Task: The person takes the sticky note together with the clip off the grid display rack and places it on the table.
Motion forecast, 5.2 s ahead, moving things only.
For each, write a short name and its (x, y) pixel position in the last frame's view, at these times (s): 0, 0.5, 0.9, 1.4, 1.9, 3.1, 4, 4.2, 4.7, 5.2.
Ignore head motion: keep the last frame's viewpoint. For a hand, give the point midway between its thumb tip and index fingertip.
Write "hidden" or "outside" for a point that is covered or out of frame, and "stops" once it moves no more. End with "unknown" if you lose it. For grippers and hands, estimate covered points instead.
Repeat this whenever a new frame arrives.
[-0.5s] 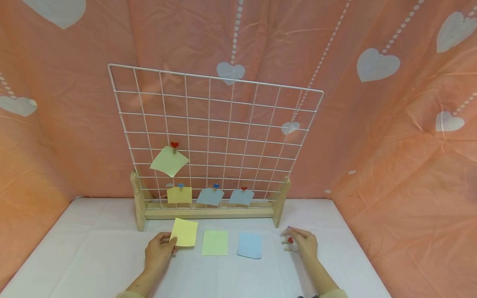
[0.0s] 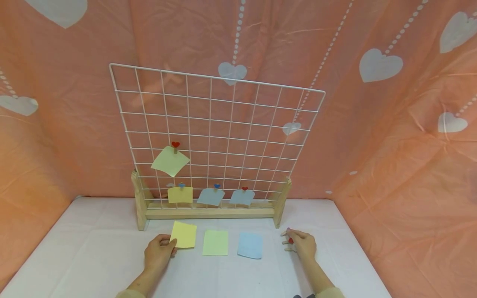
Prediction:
left hand: (169, 240) (166, 242) (162, 238) (160, 225) (158, 221) (150, 189) (152, 171) (153, 169) (153, 165) (154, 165)
right hand: (287, 231) (288, 231) (290, 225) (275, 216) (260, 208) (215, 180) (187, 156) (183, 152) (174, 144) (171, 144)

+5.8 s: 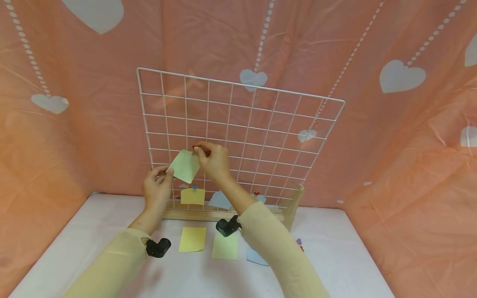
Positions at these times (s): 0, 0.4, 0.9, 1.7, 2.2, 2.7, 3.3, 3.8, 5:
green sticky note: (185, 166) (183, 169) (183, 174) (183, 185) (180, 196) (176, 205) (173, 216) (169, 224) (165, 235)
red heart clip: (195, 149) (200, 151) (211, 161) (229, 176) (236, 184) (245, 193) (255, 205) (262, 213) (275, 238)
left hand: (168, 169) (166, 173) (168, 180) (169, 193) (167, 204) (162, 215) (157, 225) (154, 232) (149, 242)
right hand: (191, 146) (197, 150) (209, 161) (227, 176) (234, 184) (243, 192) (253, 204) (260, 212) (276, 237)

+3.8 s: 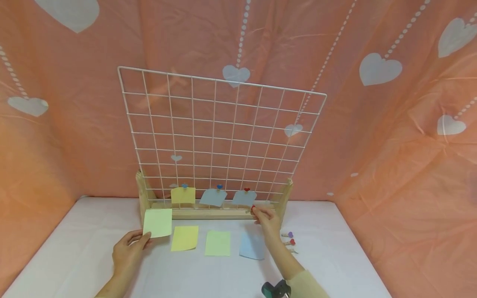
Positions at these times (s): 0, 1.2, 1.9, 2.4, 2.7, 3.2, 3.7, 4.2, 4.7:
green sticky note: (157, 223) (154, 234) (151, 241) stops
red heart clip: (253, 209) (266, 233) (272, 240) stops
left hand: (144, 233) (139, 243) (136, 249) (135, 251) (133, 252) (134, 246) (150, 233) (169, 222) (189, 218)
right hand: (251, 208) (267, 232) (272, 239) (274, 242) (274, 242) (270, 235) (258, 223) (250, 213) (250, 205)

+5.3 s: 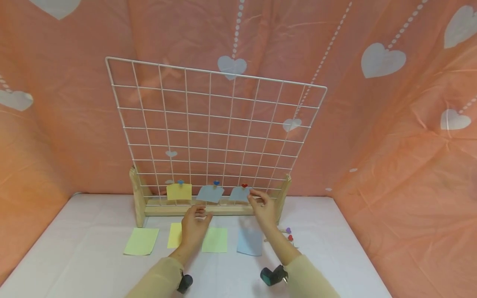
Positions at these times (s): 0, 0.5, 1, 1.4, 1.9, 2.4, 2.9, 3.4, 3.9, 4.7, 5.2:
blue sticky note: (240, 194) (240, 194) (240, 194) (240, 194) (240, 195) (240, 196) (243, 204) (238, 211) (236, 221) (240, 237) (240, 248)
red heart clip: (244, 186) (244, 186) (244, 186) (244, 185) (244, 185) (244, 185) (248, 185) (254, 194) (261, 203) (271, 217) (276, 228)
left hand: (206, 211) (220, 207) (229, 202) (230, 199) (231, 198) (231, 200) (230, 207) (225, 215) (223, 226) (226, 242) (226, 251)
right hand: (246, 194) (245, 187) (240, 185) (241, 184) (241, 184) (241, 184) (244, 183) (252, 193) (259, 202) (268, 217) (274, 228)

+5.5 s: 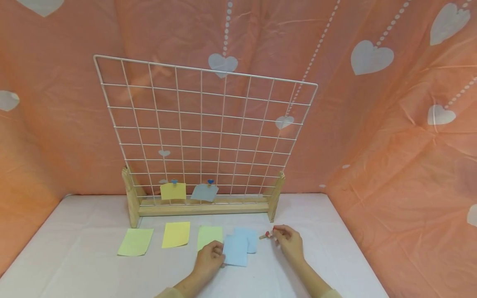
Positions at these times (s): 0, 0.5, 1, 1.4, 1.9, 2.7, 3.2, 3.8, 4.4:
blue sticky note: (236, 250) (237, 257) (234, 265) (233, 268) stops
red heart clip: (273, 232) (274, 239) (274, 242) (274, 242) (274, 242) hidden hidden (277, 240) hidden
left hand: (222, 253) (223, 258) (221, 261) (219, 264) (215, 260) (204, 239) (195, 222) (190, 211) (189, 200)
right hand: (271, 230) (274, 236) (274, 237) (274, 237) (276, 237) (264, 220) (245, 208) (230, 199) (217, 189)

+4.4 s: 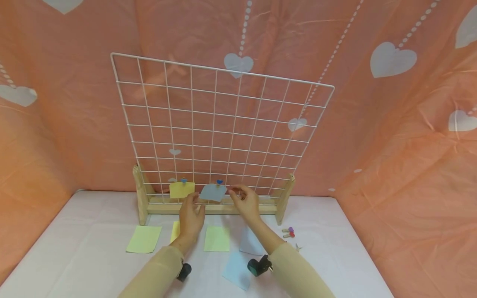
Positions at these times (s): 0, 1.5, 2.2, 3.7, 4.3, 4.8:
blue sticky note: (213, 193) (213, 196) (213, 201) (206, 220) (205, 231) (203, 240)
blue heart clip: (219, 183) (220, 183) (222, 184) (248, 204) (261, 211) (268, 217)
left hand: (198, 199) (201, 196) (199, 203) (191, 224) (190, 234) (188, 243)
right hand: (226, 190) (217, 182) (221, 182) (247, 202) (259, 209) (267, 215)

